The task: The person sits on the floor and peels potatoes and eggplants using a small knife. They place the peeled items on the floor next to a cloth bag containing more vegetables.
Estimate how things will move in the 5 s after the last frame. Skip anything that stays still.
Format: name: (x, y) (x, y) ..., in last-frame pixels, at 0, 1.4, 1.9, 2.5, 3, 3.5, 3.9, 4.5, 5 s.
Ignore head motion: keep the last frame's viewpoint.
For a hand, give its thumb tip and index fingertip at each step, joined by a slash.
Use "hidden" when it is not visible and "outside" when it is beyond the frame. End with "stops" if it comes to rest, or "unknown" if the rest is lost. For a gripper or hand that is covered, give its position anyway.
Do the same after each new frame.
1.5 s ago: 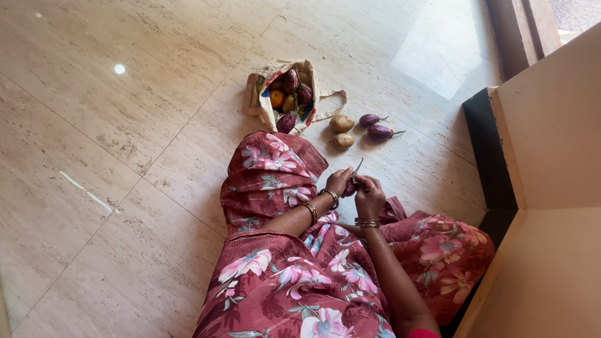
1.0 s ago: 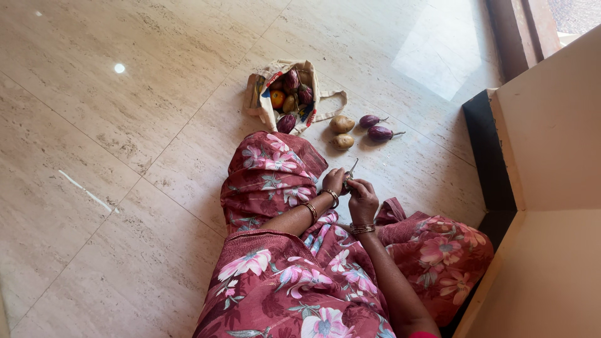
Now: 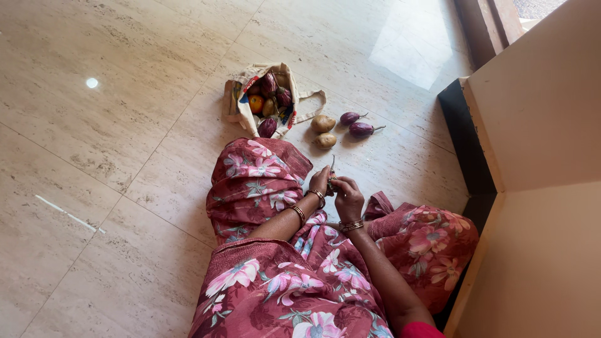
small purple eggplant with long stem: (331, 184) (332, 185) (330, 183) (329, 183) (335, 186) (336, 181) (334, 179) (337, 169) (336, 171)
left hand: (328, 164)/(333, 174) (331, 167)/(335, 177) (327, 165)/(332, 174) (328, 163)/(333, 173) (334, 168)/(338, 174) (330, 165)/(337, 173) (326, 164)/(332, 171) (324, 155)/(335, 162) (323, 155)/(336, 162)
right hand: (341, 186)/(335, 179) (342, 183)/(336, 176) (339, 186)/(333, 181) (341, 184)/(337, 175) (348, 183)/(342, 176) (347, 182)/(342, 176) (346, 184)/(340, 179) (353, 173)/(350, 167) (352, 177)/(351, 168)

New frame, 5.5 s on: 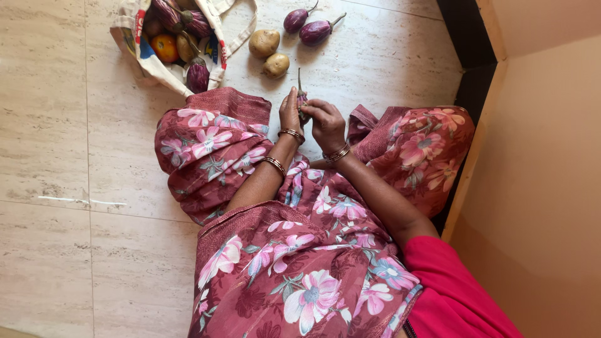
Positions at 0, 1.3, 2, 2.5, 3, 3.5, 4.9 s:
small purple eggplant with long stem: (302, 107) (304, 112) (306, 115) stops
left hand: (291, 88)/(301, 93) (295, 89)/(302, 94) (299, 93)/(305, 96) stops
right hand: (313, 110)/(304, 105) (316, 112)/(305, 104) (309, 115)/(305, 107) (312, 121)/(304, 115) (315, 115)/(305, 108) (316, 123)/(305, 115) (317, 120)/(309, 114)

